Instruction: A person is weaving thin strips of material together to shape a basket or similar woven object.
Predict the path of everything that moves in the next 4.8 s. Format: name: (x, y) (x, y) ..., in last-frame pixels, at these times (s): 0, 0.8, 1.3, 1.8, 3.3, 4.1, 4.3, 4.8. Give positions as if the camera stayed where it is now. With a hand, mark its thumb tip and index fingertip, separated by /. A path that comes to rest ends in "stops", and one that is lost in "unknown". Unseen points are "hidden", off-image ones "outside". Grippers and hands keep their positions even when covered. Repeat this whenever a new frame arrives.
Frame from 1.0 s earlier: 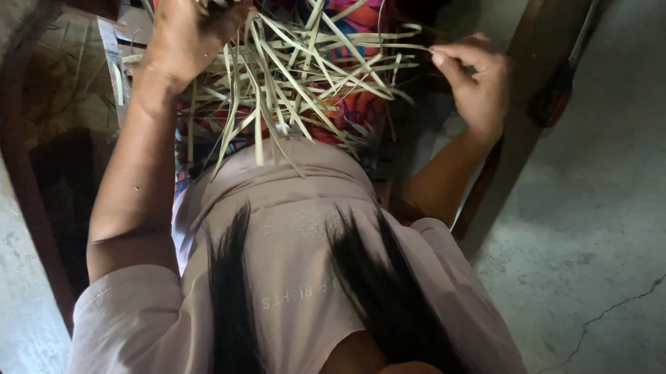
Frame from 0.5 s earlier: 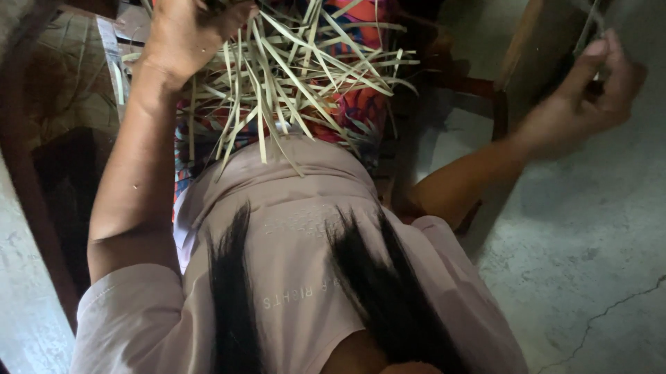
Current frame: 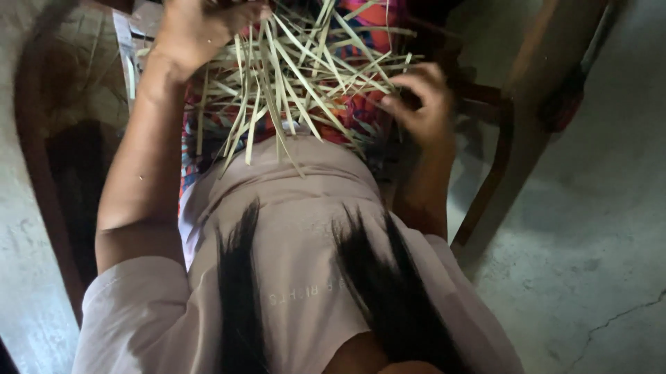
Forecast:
partly woven bundle of palm strips: (267, 36) (272, 37) (262, 20) (258, 22) (243, 35) (266, 17) (264, 17) (268, 4)
flat pale palm strip: hidden (303, 50) outside outside (241, 95) (230, 63) (223, 44) (226, 8)
left hand: (258, 11)/outside (277, 21)/(274, 5) outside outside (209, 115)/(217, 93) outside outside outside
right hand: (380, 103)/(390, 81) (321, 48)/(320, 46) (276, 9)/outside (291, 9)/outside (263, 83)/(256, 92) (295, 31)/(283, 22) (285, 24)/(274, 17) (285, 6)/outside

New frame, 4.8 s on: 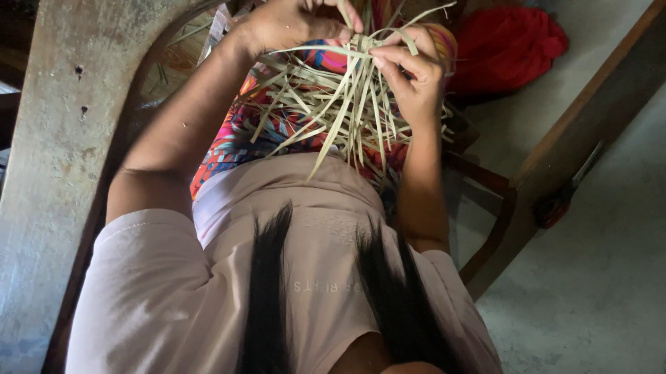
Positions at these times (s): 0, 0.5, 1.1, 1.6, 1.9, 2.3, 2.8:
partly woven bundle of palm strips: (360, 56) (374, 47) (366, 55) stops
left hand: (342, 36)/(357, 29) (351, 52)/(363, 47) (342, 71)/(342, 68) (346, 38)/(345, 37) (349, 42)/(351, 34) (353, 43)/(362, 38) (352, 44)/(357, 34)
right hand: (374, 62)/(372, 50) (389, 47)/(392, 40) (376, 53)/(376, 40) (381, 46)/(407, 29) (381, 47)/(399, 34) (378, 46)/(393, 34) (379, 49)/(381, 39)

